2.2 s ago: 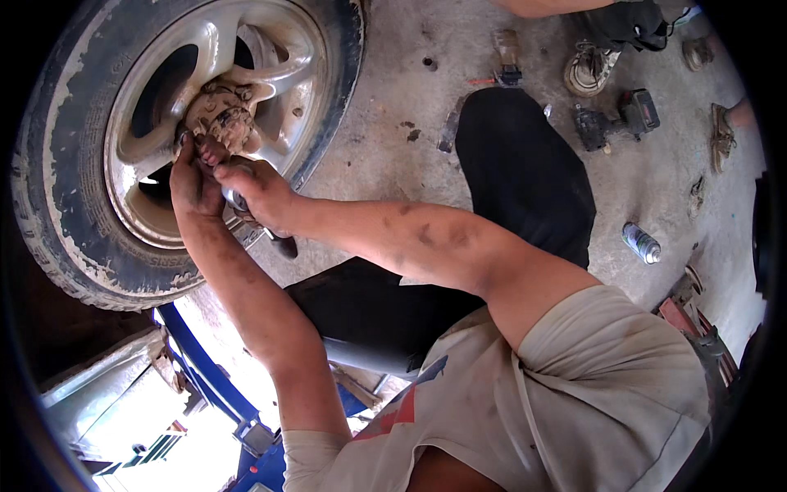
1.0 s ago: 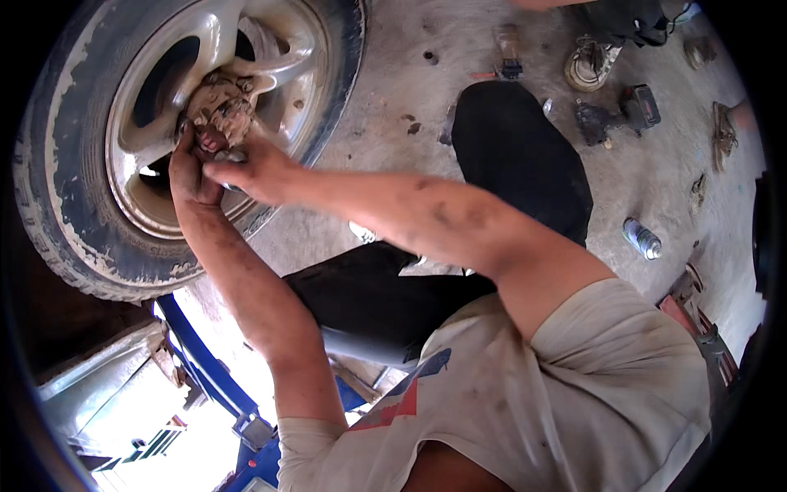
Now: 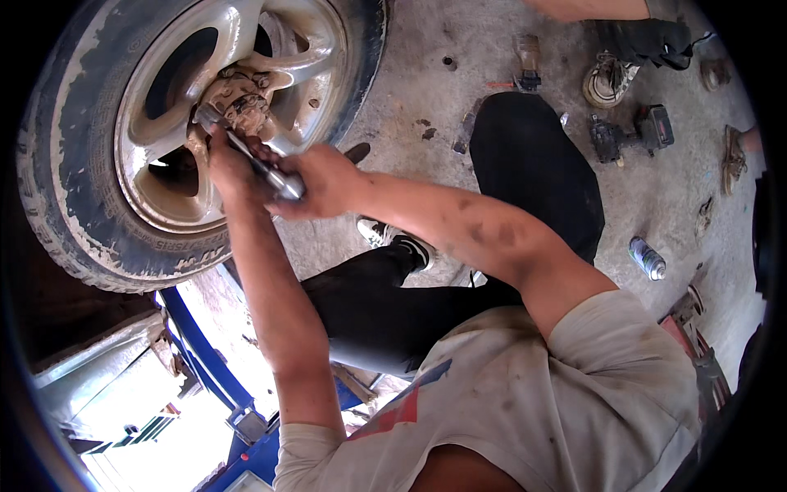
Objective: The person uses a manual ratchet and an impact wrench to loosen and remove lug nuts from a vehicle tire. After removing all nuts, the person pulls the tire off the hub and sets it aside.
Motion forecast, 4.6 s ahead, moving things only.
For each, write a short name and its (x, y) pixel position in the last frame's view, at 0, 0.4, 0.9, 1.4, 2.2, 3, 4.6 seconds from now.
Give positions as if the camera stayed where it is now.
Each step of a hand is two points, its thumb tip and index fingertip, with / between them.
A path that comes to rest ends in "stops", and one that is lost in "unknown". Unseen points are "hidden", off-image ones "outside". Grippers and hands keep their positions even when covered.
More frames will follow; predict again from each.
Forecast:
ratchet wrench with black grip: (326, 170) (374, 194) (363, 134) (347, 115) (342, 188) (336, 161) (336, 154)
steel socket with extension bar: (239, 145) (299, 199) (301, 129) (288, 128) (302, 112) (291, 130) (285, 131)
left hand: (214, 130)/(242, 137) (273, 182)/(292, 187) (281, 129)/(296, 117) (271, 129)/(279, 117) (289, 109)/(303, 105) (272, 119)/(289, 116) (267, 123)/(287, 119)
right hand: (279, 219)/(290, 187) (336, 243)/(339, 211) (336, 171)/(336, 145) (342, 168)/(333, 132) (331, 133)/(328, 132) (322, 142)/(318, 137) (316, 149)/(330, 146)

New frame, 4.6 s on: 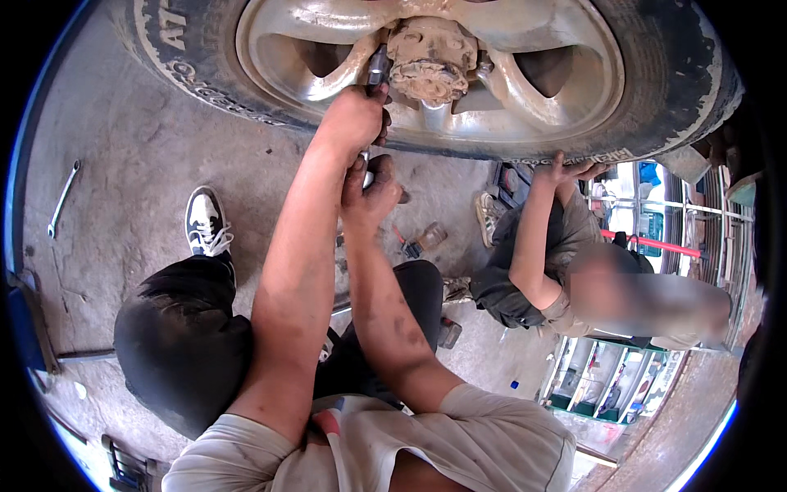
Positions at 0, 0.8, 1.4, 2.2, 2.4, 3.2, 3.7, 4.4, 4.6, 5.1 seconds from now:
ratchet wrench with black grip: (365, 180) (439, 223) (423, 216) (370, 192) (393, 183) (395, 180) (406, 187) (373, 171) (383, 193) (423, 304)
steel socket with extension bar: (374, 105) (443, 139) (412, 136) (411, 113) (401, 104) (399, 104) (400, 100) (390, 94) (392, 108) (344, 150)
left hand: (387, 84)/(390, 106) (443, 131)/(441, 132) (418, 105)/(430, 126) (426, 87)/(427, 109) (416, 84)/(415, 101) (419, 80)/(414, 101) (414, 83)/(409, 102) (413, 73)/(402, 96) (413, 82)/(401, 105) (354, 121)/(360, 143)
right hand: (373, 161)/(360, 163) (461, 206)/(454, 190) (436, 188)/(409, 196) (413, 162)/(383, 165) (417, 158)/(390, 163) (420, 155)/(394, 160) (411, 148)/(385, 142) (404, 154)/(377, 147) (383, 180)/(382, 171) (411, 329)/(420, 298)

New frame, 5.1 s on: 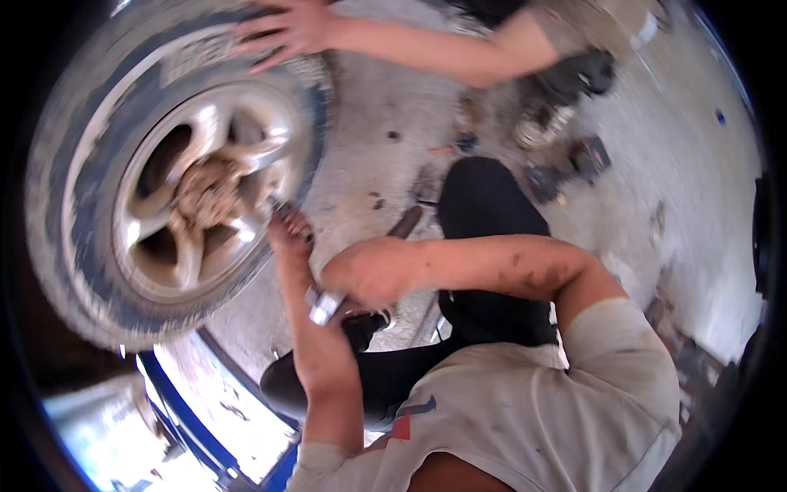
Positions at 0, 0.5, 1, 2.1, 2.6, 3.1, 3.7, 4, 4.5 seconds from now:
ratchet wrench with black grip: (371, 261) (494, 217) (507, 246) stops
steel socket with extension bar: (290, 223) (366, 248) (364, 266) (318, 239) (331, 236) (261, 231) (247, 221) (245, 220) (246, 214)
gray cordless impact wrench: (563, 172) (563, 172) (560, 171) (362, 285) (368, 271) (370, 251) (333, 243) (327, 242) (315, 240)
left hand: (274, 209)/(286, 213) (354, 232)/(368, 237) (351, 250)/(366, 256) (304, 228)/(309, 233) (317, 228)/(330, 228) (253, 226)/(269, 230) (236, 215)/(250, 217) (233, 212)/(245, 214) (231, 206)/(244, 206)
right hand: (344, 307)/(332, 281) (519, 223)/(521, 216) (561, 191)/(552, 161) (383, 296)/(364, 258) (393, 273)/(371, 250) (365, 232)/(369, 225) (342, 230)/(326, 218) (330, 228)/(322, 216) (327, 236)/(314, 216)

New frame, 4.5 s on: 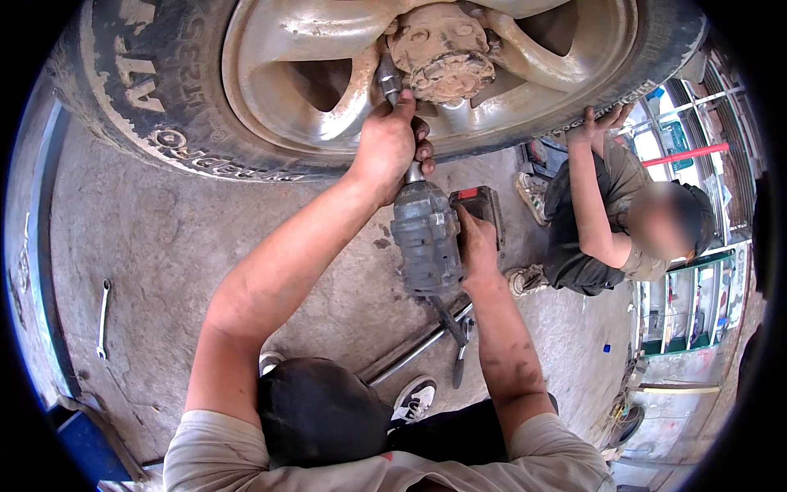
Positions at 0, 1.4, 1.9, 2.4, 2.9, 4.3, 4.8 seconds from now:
steel socket with extension bar: (400, 119) (399, 165) (521, 134) (512, 102) (506, 94) stops
gray cordless impact wrench: (434, 236) (429, 293) (493, 275) (525, 234) (528, 220) (510, 214) (511, 211)
left hand: (409, 91)/(415, 112) (387, 139)/(416, 164) (531, 127)/(527, 154) (520, 84)/(526, 111) (511, 72)/(518, 94) (517, 75)/(523, 100) (519, 74)/(523, 95)
right hand: (431, 242)/(441, 212) (429, 263)/(407, 267) (451, 274)/(459, 244) (484, 234)/(494, 214) (491, 227)/(501, 206) (469, 219)/(482, 196) (470, 215)/(485, 192)

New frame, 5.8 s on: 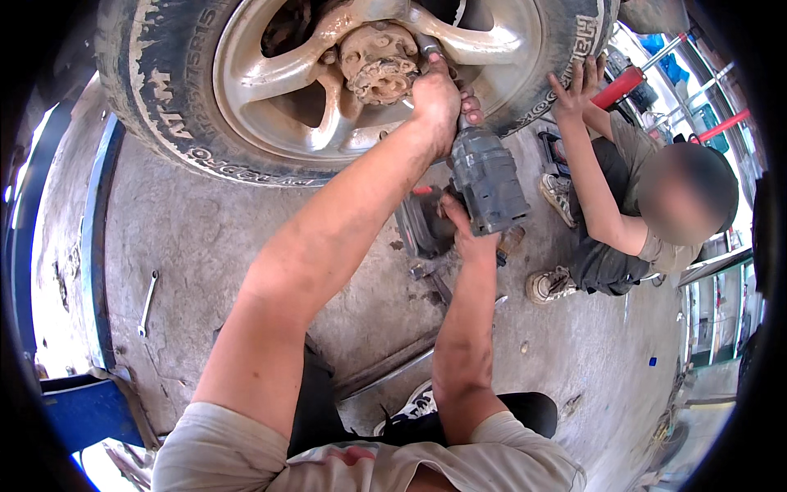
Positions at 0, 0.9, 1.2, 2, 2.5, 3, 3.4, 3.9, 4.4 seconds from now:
steel socket with extension bar: (446, 84) (464, 109) (453, 111) (446, 85) (435, 75) (445, 82) stops
gray cordless impact wrench: (476, 188) (488, 216) (472, 213) (463, 197) (466, 184) stops
left hand: (433, 56)/(456, 84) (449, 78)/(473, 97) (445, 82)/(467, 104) (435, 64)/(455, 88) (425, 55)/(447, 81) (437, 56)/(455, 92) (442, 59)/(458, 94) stops
right hand: (440, 199)/(456, 180) (454, 224)/(468, 203) (442, 225)/(456, 203) (437, 215)/(446, 198) (447, 196)/(460, 173) (436, 199)/(450, 174) (433, 200)/(453, 171) stops

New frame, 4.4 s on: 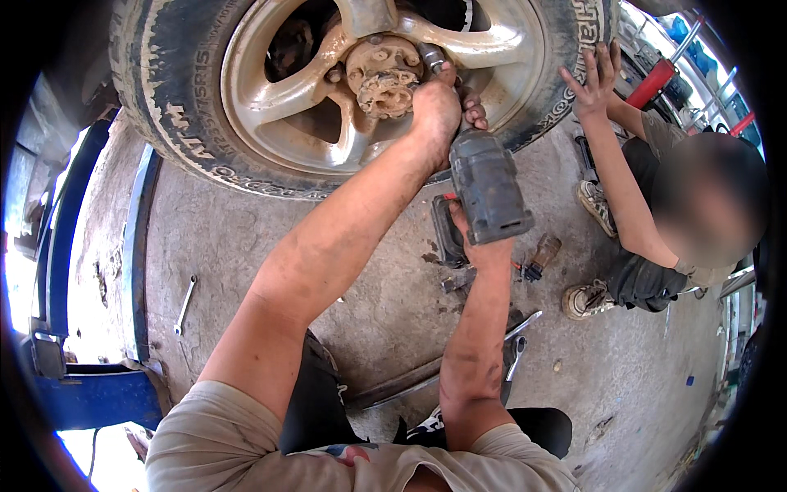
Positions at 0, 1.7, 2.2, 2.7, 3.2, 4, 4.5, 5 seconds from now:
steel socket with extension bar: (448, 89) (450, 89) (450, 89) (451, 89) (449, 86) (444, 89) (436, 82) (463, 134)
gray cordless impact wrench: (482, 194) (485, 192) (486, 191) (488, 190) (481, 192) (480, 200) (473, 192) (488, 250)
left hand: (448, 65)/(461, 97) (452, 65)/(462, 95) (453, 65)/(464, 92) (450, 65)/(464, 85) (426, 64)/(462, 81) (426, 65)/(456, 79) (424, 66)/(448, 80) (446, 111)/(477, 140)
right hand: (450, 208)/(466, 176) (453, 208)/(469, 175) (455, 207)/(467, 179) (452, 203)/(465, 180) (446, 204)/(461, 186) (450, 214)/(460, 192) (445, 211)/(459, 184) (454, 252)/(471, 224)

